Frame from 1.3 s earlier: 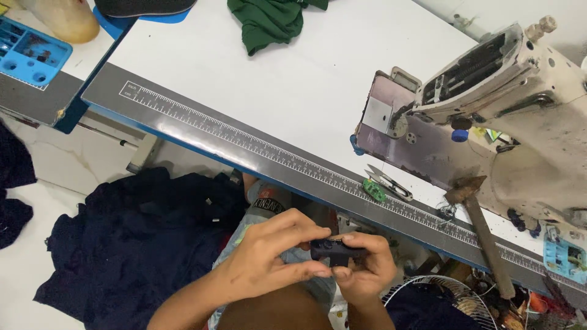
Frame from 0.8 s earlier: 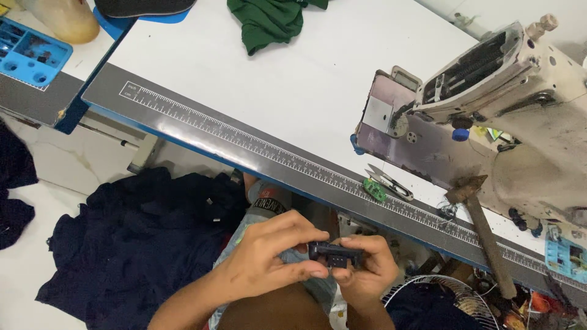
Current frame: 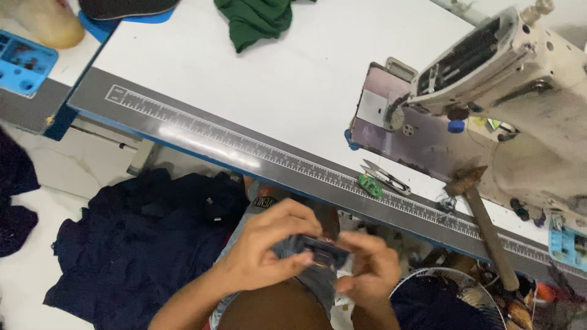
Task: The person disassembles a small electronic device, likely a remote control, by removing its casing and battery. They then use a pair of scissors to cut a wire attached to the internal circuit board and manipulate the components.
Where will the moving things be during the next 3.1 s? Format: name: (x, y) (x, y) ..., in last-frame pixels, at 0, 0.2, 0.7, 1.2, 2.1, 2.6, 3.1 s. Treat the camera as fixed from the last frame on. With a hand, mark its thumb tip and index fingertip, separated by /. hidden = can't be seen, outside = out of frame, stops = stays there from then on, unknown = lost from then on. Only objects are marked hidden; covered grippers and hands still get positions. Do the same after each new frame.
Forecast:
small black plastic device casing: (322, 250) (294, 234) (322, 218) (307, 200) (306, 209) (282, 200) (287, 215)
metal thread snips: (386, 178) (386, 178) (389, 180) (348, 236) (333, 232) (356, 234) (417, 196)
left hand: (311, 257)/(318, 233) (294, 237)/(295, 222) (318, 204)/(340, 206) (300, 194)/(319, 188) (292, 200)/(331, 203) (278, 185)/(290, 193) (292, 196)/(293, 215)
right hand: (346, 281)/(351, 236) (450, 223)/(451, 214) (393, 192)/(401, 173) (368, 249)/(365, 232) (336, 239)/(329, 228) (359, 242)/(353, 230) (414, 209)/(415, 190)

